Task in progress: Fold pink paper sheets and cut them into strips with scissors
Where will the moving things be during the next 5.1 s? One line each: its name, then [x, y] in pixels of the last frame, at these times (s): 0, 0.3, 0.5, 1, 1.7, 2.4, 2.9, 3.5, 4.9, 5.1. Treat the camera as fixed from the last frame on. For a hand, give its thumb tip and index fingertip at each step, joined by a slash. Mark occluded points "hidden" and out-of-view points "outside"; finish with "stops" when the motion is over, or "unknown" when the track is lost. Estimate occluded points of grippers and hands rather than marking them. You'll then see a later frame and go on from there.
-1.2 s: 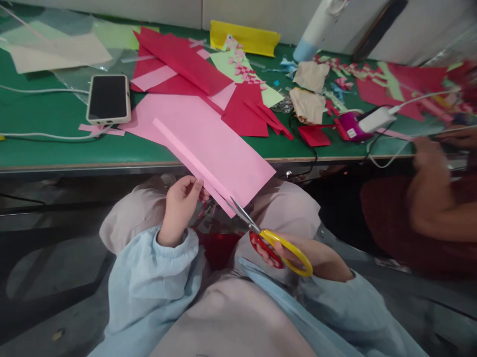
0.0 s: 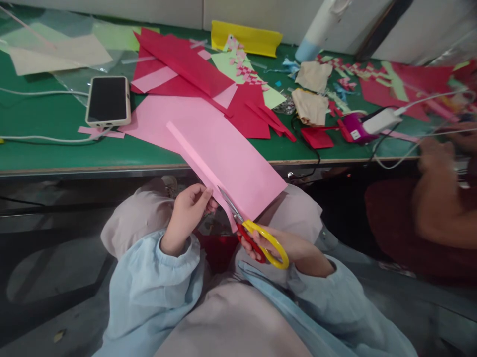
scissors with yellow and red handles: [244, 224] [240, 221] [238, 220] [237, 219] [237, 221] [236, 221] [235, 219] [235, 219] [291, 247] [273, 220]
left hand: [214, 188]/[212, 200] [215, 189]/[213, 201] [214, 189]/[213, 202] [211, 190]/[213, 202] [210, 190]/[211, 203] [209, 191]/[210, 203] [210, 191]/[210, 204] [210, 190]/[210, 204] [207, 182]/[207, 192] [206, 176]/[206, 186]
right hand: [249, 231]/[247, 244] [245, 228]/[244, 241] [242, 226]/[242, 241] [240, 227]/[243, 243] [240, 232]/[240, 241] [238, 231]/[239, 238] [237, 228]/[240, 239] [235, 226]/[241, 236] [298, 261]/[283, 255] [283, 244]/[276, 237]

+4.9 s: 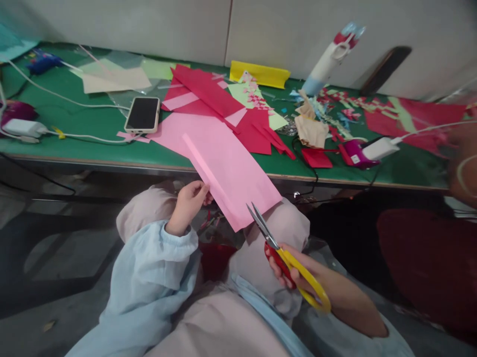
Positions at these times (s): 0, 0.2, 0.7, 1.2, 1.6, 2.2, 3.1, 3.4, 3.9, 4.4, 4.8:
pink paper sheet with a folded edge: [230, 173] [232, 168] [211, 145] [207, 145] [207, 145] [207, 145] [210, 150] [217, 155] [226, 162] [216, 157] [226, 162]
scissors with yellow and red handles: [277, 250] [263, 223] [229, 192] [224, 187] [222, 187] [222, 190] [227, 199] [228, 202] [244, 211] [246, 207] [243, 204]
left hand: [210, 184]/[209, 194] [210, 179]/[209, 188] [185, 150]/[186, 158] [186, 172]/[194, 180] [199, 174]/[201, 185] [201, 182]/[201, 187] [191, 165]/[189, 177] [199, 171]/[196, 185] [209, 178]/[204, 194] [203, 176]/[200, 190] [207, 182]/[200, 196]
right hand: [280, 261]/[271, 259] [268, 243]/[265, 240] [234, 201]/[233, 209] [227, 193]/[228, 203] [225, 194]/[226, 204] [225, 196]/[228, 207] unknown

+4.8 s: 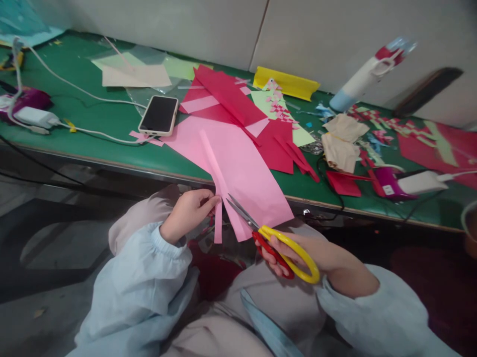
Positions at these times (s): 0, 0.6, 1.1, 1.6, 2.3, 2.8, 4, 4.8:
pink paper sheet with a folded edge: [243, 178] [243, 172] [244, 172] [243, 169] [240, 171] [237, 168] [240, 173] [240, 173]
scissors with yellow and red handles: [259, 231] [252, 226] [250, 231] [240, 232] [234, 232] [229, 227] [228, 222] [228, 222]
left hand: [220, 198]/[210, 212] [218, 189]/[214, 202] [220, 187]/[215, 201] [216, 187]/[213, 200] [214, 189]/[210, 202] stops
right hand: [268, 237]/[268, 253] [258, 231]/[255, 244] [258, 236]/[254, 250] [248, 237]/[238, 250] [239, 240]/[230, 248] [238, 235]/[224, 241] [235, 230]/[223, 232] [234, 230]/[222, 231]

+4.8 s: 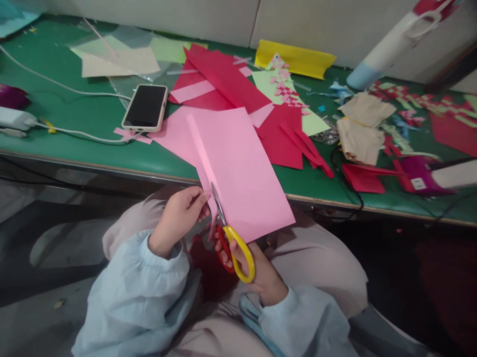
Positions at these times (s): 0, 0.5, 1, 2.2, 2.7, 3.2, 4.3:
scissors with yellow and red handles: [226, 228] [228, 227] [227, 227] [228, 232] [251, 280] hidden [248, 242]
left hand: [212, 192]/[206, 210] [214, 196]/[208, 213] [213, 196]/[208, 214] [209, 193]/[205, 204] [206, 189]/[204, 199] [209, 188]/[206, 196] [213, 192]/[210, 203]
right hand: [232, 239]/[220, 237] [234, 239]/[221, 236] [232, 238]/[222, 236] [234, 244]/[226, 244] [256, 304]/[250, 297] unknown

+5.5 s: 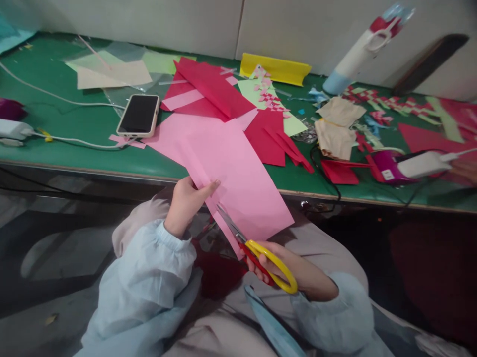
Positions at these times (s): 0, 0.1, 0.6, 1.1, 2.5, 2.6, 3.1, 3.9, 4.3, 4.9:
scissors with yellow and red handles: [247, 244] [248, 247] [254, 253] [254, 261] [250, 264] [251, 264] [250, 263] [249, 260] [249, 260] [245, 258]
left hand: [219, 182]/[213, 185] [221, 184]/[216, 186] [219, 187]/[220, 190] [223, 190]/[215, 200] [218, 193]/[219, 194] [218, 194]/[219, 195] [221, 193]/[213, 203] [223, 193]/[210, 206] [223, 194]/[210, 206] [221, 193]/[215, 205]
right hand: [255, 255]/[245, 258] [258, 260]/[246, 262] [267, 266]/[249, 269] [264, 284]/[254, 278] [255, 290]/[254, 283] [254, 291]/[254, 284] [253, 294]/[254, 283] [253, 288]/[253, 277] [253, 287]/[253, 278] [245, 276]/[251, 278]

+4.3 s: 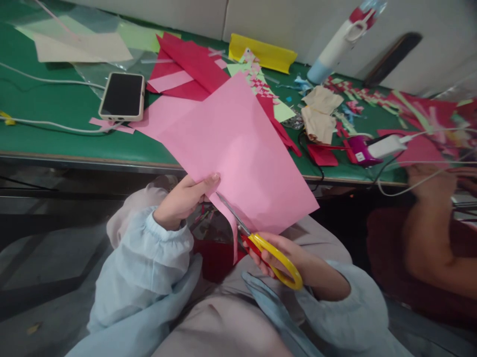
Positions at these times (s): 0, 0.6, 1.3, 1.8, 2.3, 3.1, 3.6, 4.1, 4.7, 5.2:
left hand: [225, 175]/[212, 189] [222, 176]/[215, 188] [223, 176]/[215, 188] [216, 168]/[216, 174] [220, 169]/[213, 184] [217, 171]/[214, 181] [219, 171]/[218, 177] [218, 172]/[215, 182] stops
right hand: [257, 256]/[254, 252] [251, 247]/[253, 251] [254, 251]/[252, 250] [252, 257]/[251, 247] [257, 250]/[251, 249] [252, 254]/[251, 248] [260, 250]/[250, 255] [265, 244]/[245, 254] [256, 241]/[245, 253] [250, 245]/[248, 248]

